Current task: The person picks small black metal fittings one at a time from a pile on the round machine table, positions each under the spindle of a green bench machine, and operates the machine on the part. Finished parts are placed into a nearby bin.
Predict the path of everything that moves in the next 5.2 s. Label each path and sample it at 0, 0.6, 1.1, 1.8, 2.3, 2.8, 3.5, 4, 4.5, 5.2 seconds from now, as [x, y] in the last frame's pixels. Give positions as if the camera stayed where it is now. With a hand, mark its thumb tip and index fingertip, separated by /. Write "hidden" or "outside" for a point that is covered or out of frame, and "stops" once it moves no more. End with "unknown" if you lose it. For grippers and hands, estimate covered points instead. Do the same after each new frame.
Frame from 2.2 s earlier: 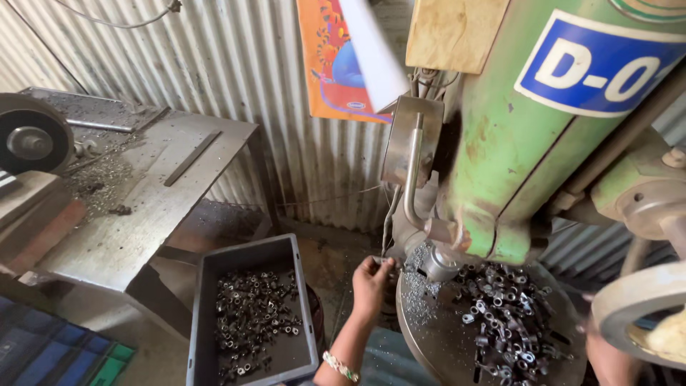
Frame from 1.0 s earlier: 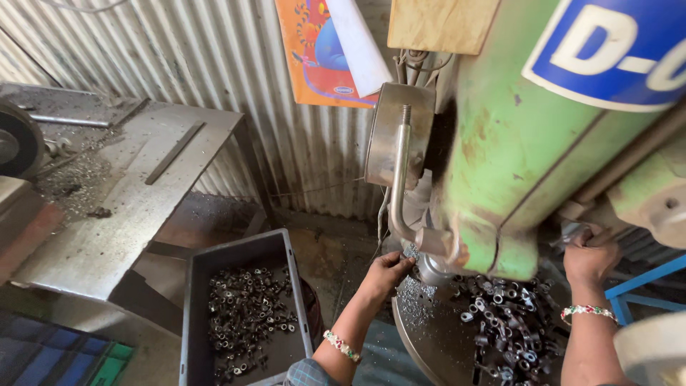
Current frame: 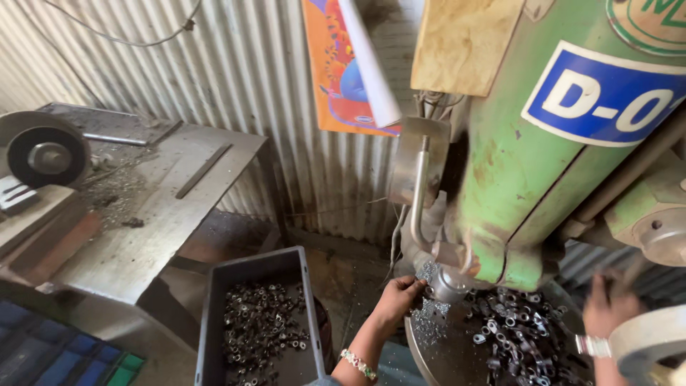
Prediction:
metal feed lever: [630, 273] hidden hidden hidden [667, 279] [665, 310] [609, 262] [681, 294] [673, 288] [627, 276]
small black metal fitting: hidden hidden hidden [402, 315] [424, 297] [423, 299] [424, 299] [421, 296] [414, 298] [425, 298]
left hand: [426, 278]/[429, 287] [361, 309]/[369, 303] [478, 334]/[477, 317] [421, 300]/[410, 301] [422, 299]/[417, 284] [417, 299]/[423, 289] [425, 299]/[426, 299] [411, 283]/[403, 301] [410, 282]/[410, 296] [425, 291]/[427, 304]
right hand: [583, 267]/[609, 256] [618, 353]/[640, 346] [609, 345]/[637, 367] [617, 346]/[640, 349] [620, 344]/[653, 318] [611, 333]/[629, 339] [581, 212]/[597, 213] [621, 317]/[641, 315] [614, 314]/[634, 310] [584, 253]/[605, 251]

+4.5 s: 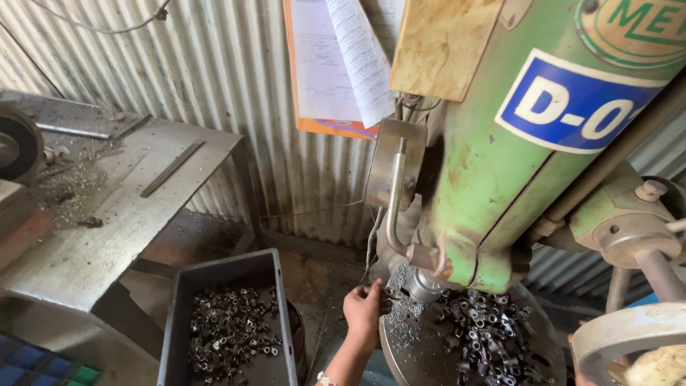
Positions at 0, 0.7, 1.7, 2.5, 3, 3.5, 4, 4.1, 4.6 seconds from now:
metal feed lever: [618, 287] [580, 276] hidden [592, 319] [613, 268] [615, 272] [591, 275] [574, 264] [603, 276]
small black metal fitting: [385, 297] [396, 298] [340, 320] hidden hidden hidden hidden hidden hidden
small black metal fitting: hidden hidden hidden hidden [394, 295] [397, 293] [397, 292] [398, 293] [374, 281]
left hand: [382, 281]/[381, 295] [396, 290]/[398, 304] [330, 304]/[339, 302] [434, 350]/[422, 334] [389, 306]/[391, 293] [394, 303]/[394, 272] [399, 293]/[401, 286] [399, 294]/[401, 290] [380, 278]/[378, 282]
right hand: [568, 311]/[585, 307] [544, 255]/[562, 253] [558, 333]/[578, 313] [559, 326]/[586, 308] [559, 316]/[582, 312] [559, 315]/[574, 315] [551, 260]/[557, 257] [548, 238]/[557, 232] [554, 308]/[567, 289]

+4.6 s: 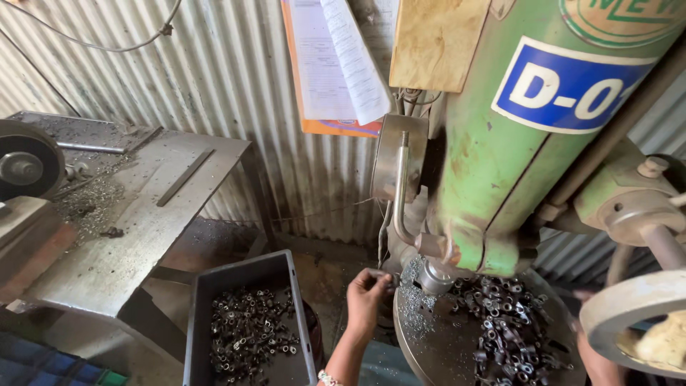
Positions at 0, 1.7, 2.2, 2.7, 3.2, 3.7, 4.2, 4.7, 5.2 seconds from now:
metal feed lever: [620, 263] [590, 258] [602, 271] [615, 286] [630, 301] [632, 273] [634, 246] [639, 255] [607, 257]
small black metal fitting: [387, 279] [409, 293] [407, 286] hidden hidden hidden hidden hidden hidden
small black metal fitting: hidden hidden hidden hidden hidden hidden [400, 291] [411, 285] [415, 288]
left hand: [393, 276]/[391, 280] [412, 285]/[406, 295] [412, 267]/[408, 279] [357, 291]/[363, 303] [460, 361]/[455, 348] [474, 367]/[469, 338] [404, 289]/[402, 282] [412, 289]/[414, 282] [415, 291]/[413, 288]
right hand: [571, 297]/[583, 278] [574, 241]/[570, 243] [538, 246]/[554, 248] unknown

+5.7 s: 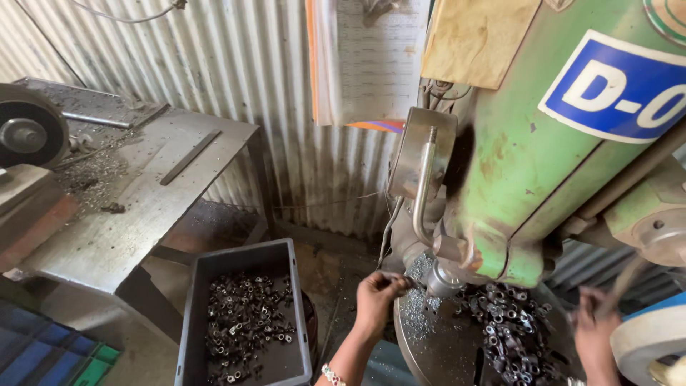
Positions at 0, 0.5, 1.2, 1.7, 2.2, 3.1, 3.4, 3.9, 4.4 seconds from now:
metal feed lever: [622, 284] [633, 270] [595, 258] hidden hidden hidden [639, 270] [624, 283] [605, 255]
small black metal fitting: [406, 283] [403, 288] [408, 290] [374, 272] hidden hidden hidden hidden hidden
small black metal fitting: hidden hidden hidden hidden hidden [389, 295] [413, 288] [415, 284] [412, 281]
left hand: [404, 281]/[402, 280] [399, 274]/[399, 284] [412, 283]/[409, 291] [357, 263]/[363, 273] [451, 356]/[446, 349] [395, 300]/[391, 281] [413, 293]/[413, 282] [414, 284]/[415, 282] [415, 282]/[414, 279]
right hand: [584, 280]/[585, 277] [599, 320]/[600, 314] [572, 232]/[580, 230] unknown

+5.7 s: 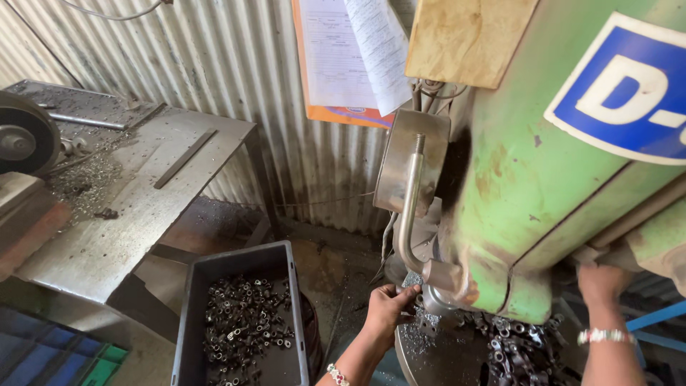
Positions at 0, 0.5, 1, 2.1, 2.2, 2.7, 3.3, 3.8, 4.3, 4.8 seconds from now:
metal feed lever: [615, 257] hidden hidden hidden hidden [662, 298] [616, 250] [664, 282] [657, 279] [611, 256]
small black metal fitting: [412, 296] [367, 277] hidden hidden hidden hidden hidden hidden hidden hidden
small black metal fitting: hidden hidden hidden [399, 310] [391, 294] [416, 290] [418, 292] [393, 283] [410, 290] [417, 299]
left hand: [418, 284]/[412, 296] [349, 264]/[358, 275] [455, 374]/[451, 363] [409, 314]/[408, 305] [397, 298]/[397, 290] [416, 289]/[421, 286] [419, 290]/[419, 289] [397, 276]/[395, 282] [411, 280]/[410, 289] [417, 282]/[416, 290]
right hand: [578, 225]/[587, 234] [547, 287]/[565, 284] [589, 339]/[622, 323] unknown

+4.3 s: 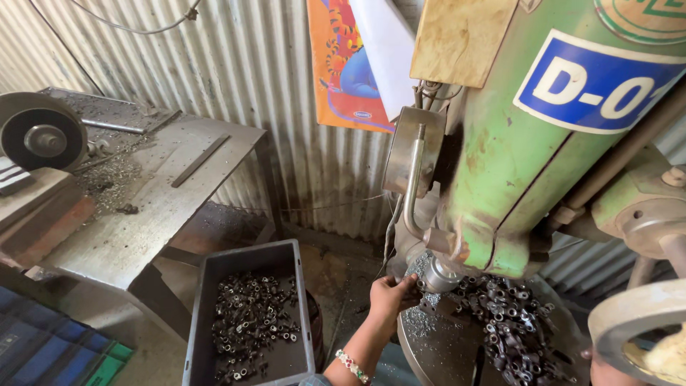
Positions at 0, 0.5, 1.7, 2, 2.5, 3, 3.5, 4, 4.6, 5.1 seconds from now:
metal feed lever: [641, 272] [598, 251] hidden hidden [633, 319] [649, 271] [649, 285] [645, 297] [602, 251] [641, 271]
left hand: [413, 276]/[412, 284] [418, 277]/[417, 285] [362, 302]/[367, 302] outside outside/[485, 376] [409, 278]/[406, 280] [423, 281]/[411, 281] [418, 285]/[418, 288] [418, 283]/[418, 283] [396, 271]/[396, 280]
right hand: [601, 316]/[606, 309] [572, 216]/[583, 218] unknown

